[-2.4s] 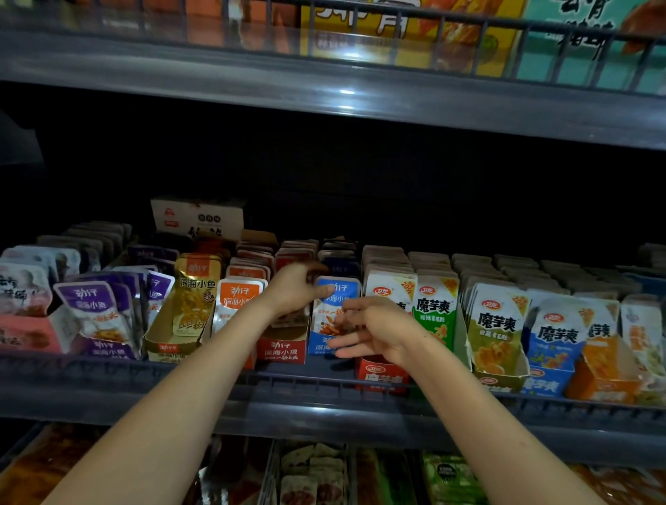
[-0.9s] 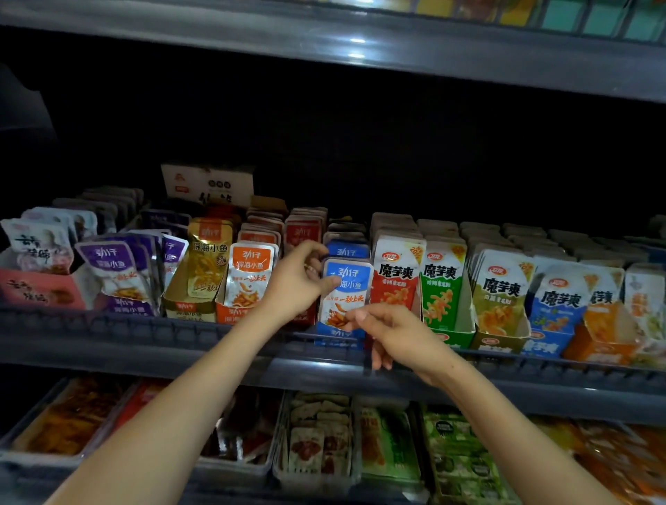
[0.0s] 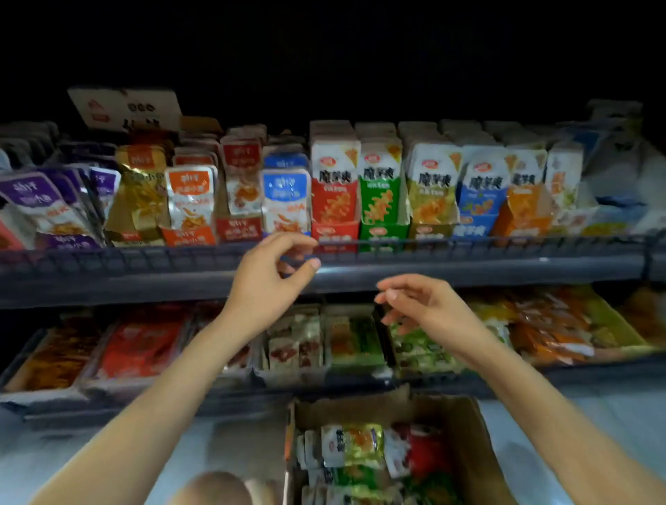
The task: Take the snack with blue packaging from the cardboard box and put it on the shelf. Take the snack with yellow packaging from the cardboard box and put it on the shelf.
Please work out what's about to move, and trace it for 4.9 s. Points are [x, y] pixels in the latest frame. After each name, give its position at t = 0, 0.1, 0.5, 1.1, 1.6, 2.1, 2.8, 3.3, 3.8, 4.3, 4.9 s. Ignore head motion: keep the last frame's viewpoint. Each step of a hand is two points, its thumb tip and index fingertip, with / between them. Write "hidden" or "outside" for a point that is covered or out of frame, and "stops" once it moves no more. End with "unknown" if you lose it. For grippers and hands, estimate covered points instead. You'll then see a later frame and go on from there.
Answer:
bunch of yellow snack packets: [347, 478] [347, 478] [347, 478] [349, 497] [337, 501] [390, 458] [485, 369] [477, 240] [448, 149] [434, 163] [431, 188]
left hand: [317, 258]/[320, 245] [342, 317]/[349, 306] [343, 464]/[349, 452] [303, 451]/[300, 429] [301, 450]/[299, 430] [343, 428]/[340, 422] [441, 318]/[457, 341] [465, 235]/[459, 211] [437, 152]/[424, 129] [422, 168]/[419, 154] [424, 181]/[413, 139]
right hand: [386, 291]/[375, 285] [412, 341]/[402, 335] [443, 476]/[436, 469] [353, 497]/[357, 473] [340, 504]/[349, 491] [382, 430]/[380, 425] [473, 319]/[462, 317] [477, 237]/[476, 212] [454, 157]/[460, 134] [444, 170]/[444, 154] [442, 190]/[457, 157]

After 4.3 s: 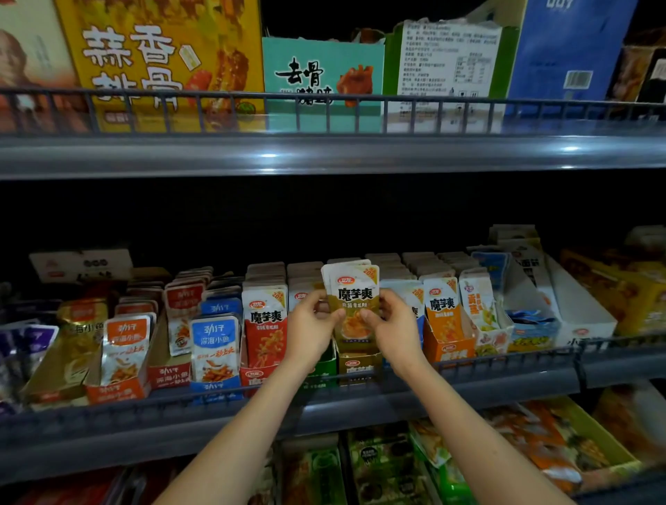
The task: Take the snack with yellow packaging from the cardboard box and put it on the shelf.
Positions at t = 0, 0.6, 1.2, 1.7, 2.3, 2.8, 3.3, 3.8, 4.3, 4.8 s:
bunch of yellow snack packets: [353, 303] [359, 322] [358, 314] stops
bunch of yellow snack packets: outside outside outside outside outside outside outside outside outside [355, 453]
left hand: [342, 309]/[337, 297] [348, 318]/[335, 281] [323, 393]/[323, 370] outside outside outside outside outside outside [340, 428]/[337, 402]
right hand: [362, 309]/[362, 294] [367, 324]/[377, 293] [395, 423]/[403, 387] outside outside outside outside outside outside [363, 493]/[369, 443]

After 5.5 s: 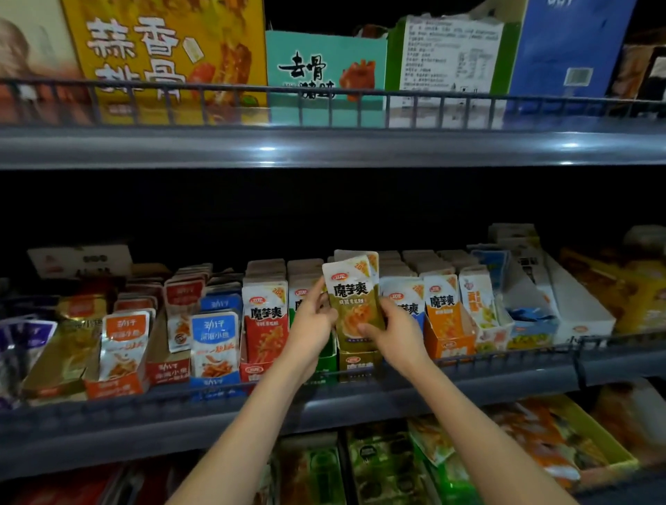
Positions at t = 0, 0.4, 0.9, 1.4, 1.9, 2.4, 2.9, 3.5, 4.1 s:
bunch of yellow snack packets: [353, 298] [356, 306] [360, 311] [361, 321] stops
left hand: [335, 310]/[330, 271] [340, 310]/[331, 272] [354, 303]/[338, 261] [334, 304]/[317, 271] outside outside outside outside outside
right hand: [356, 323]/[364, 304] [363, 330]/[367, 309] [375, 301]/[386, 257] [391, 311]/[395, 277] outside outside outside outside outside

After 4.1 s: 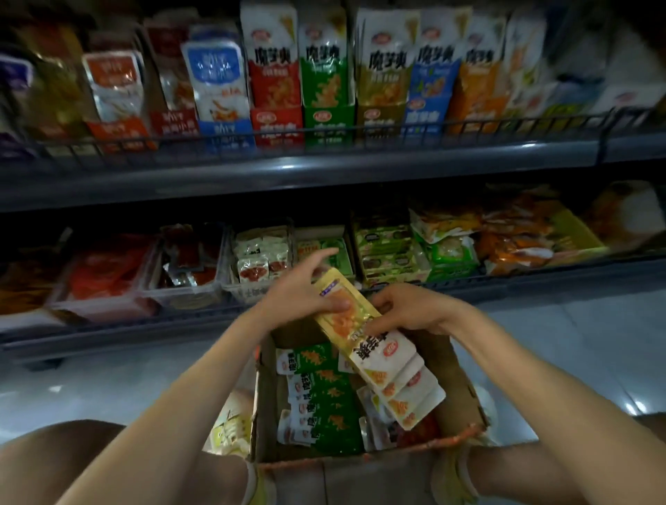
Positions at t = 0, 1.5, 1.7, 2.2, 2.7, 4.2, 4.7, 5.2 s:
bunch of yellow snack packets: [375, 346] [394, 165] [402, 151] [416, 37] [398, 3] [390, 45] [391, 55] [391, 47]
left hand: [351, 301]/[340, 252] [374, 187]/[350, 167] [387, 179]/[370, 154] [419, 61]/[399, 16] [381, 22]/outside [374, 54]/outside [377, 59]/[361, 16] [385, 27]/outside
right hand: [358, 331]/[357, 325] [411, 153]/[423, 137] [418, 128]/[428, 109] [416, 60]/[418, 39] [399, 27]/outside [394, 73]/[400, 49] [407, 67]/[404, 58] [409, 2]/outside

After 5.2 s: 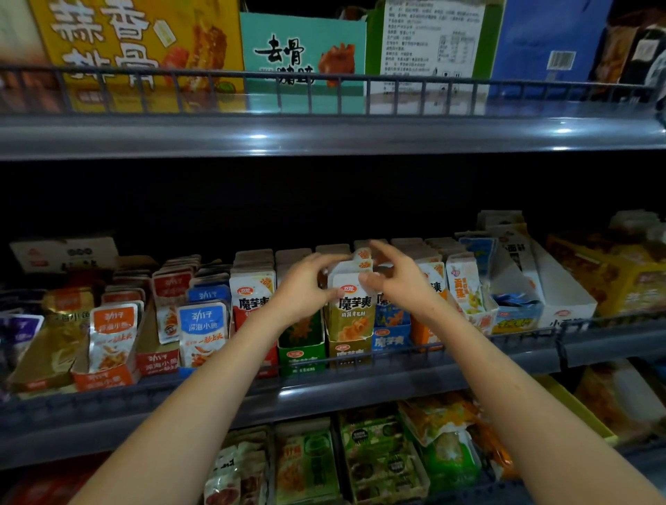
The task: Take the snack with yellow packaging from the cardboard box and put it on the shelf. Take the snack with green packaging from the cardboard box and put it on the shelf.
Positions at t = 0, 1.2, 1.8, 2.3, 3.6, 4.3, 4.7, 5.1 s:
bunch of green snack packets: outside outside outside outside outside outside outside [317, 482]
left hand: [345, 287]/[346, 249] [340, 290]/[337, 251] outside outside outside outside [310, 500]/[320, 490] [309, 444]/[318, 436]
right hand: [362, 270]/[369, 239] [382, 278]/[374, 262] outside outside outside outside outside [325, 480]/[323, 437]

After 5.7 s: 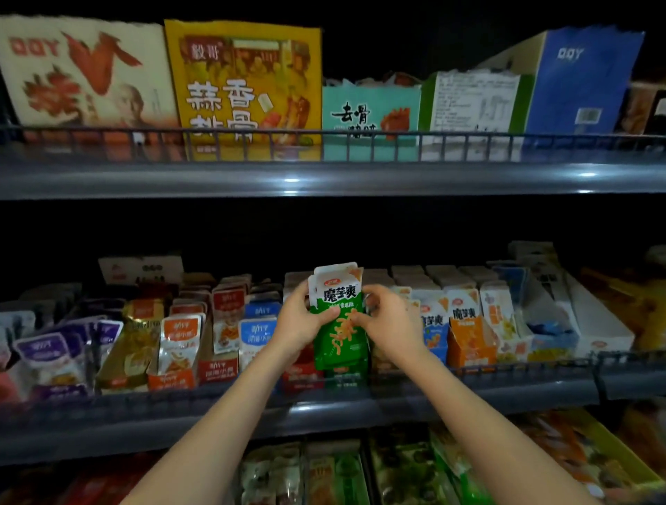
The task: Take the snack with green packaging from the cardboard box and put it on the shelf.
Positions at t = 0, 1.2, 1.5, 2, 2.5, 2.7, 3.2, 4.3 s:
bunch of green snack packets: [338, 318] [345, 315] [343, 313] [345, 331] [343, 332] [343, 332] [343, 332] hidden
left hand: [338, 307]/[326, 283] [340, 309]/[331, 287] [339, 297]/[330, 274] [339, 303]/[330, 279] [333, 307]/[332, 290] [331, 374]/[333, 357] outside outside
right hand: [348, 310]/[359, 284] [353, 298]/[353, 283] [353, 294]/[355, 276] [355, 296]/[352, 282] [365, 289]/[363, 277] [387, 384]/[384, 363] outside outside

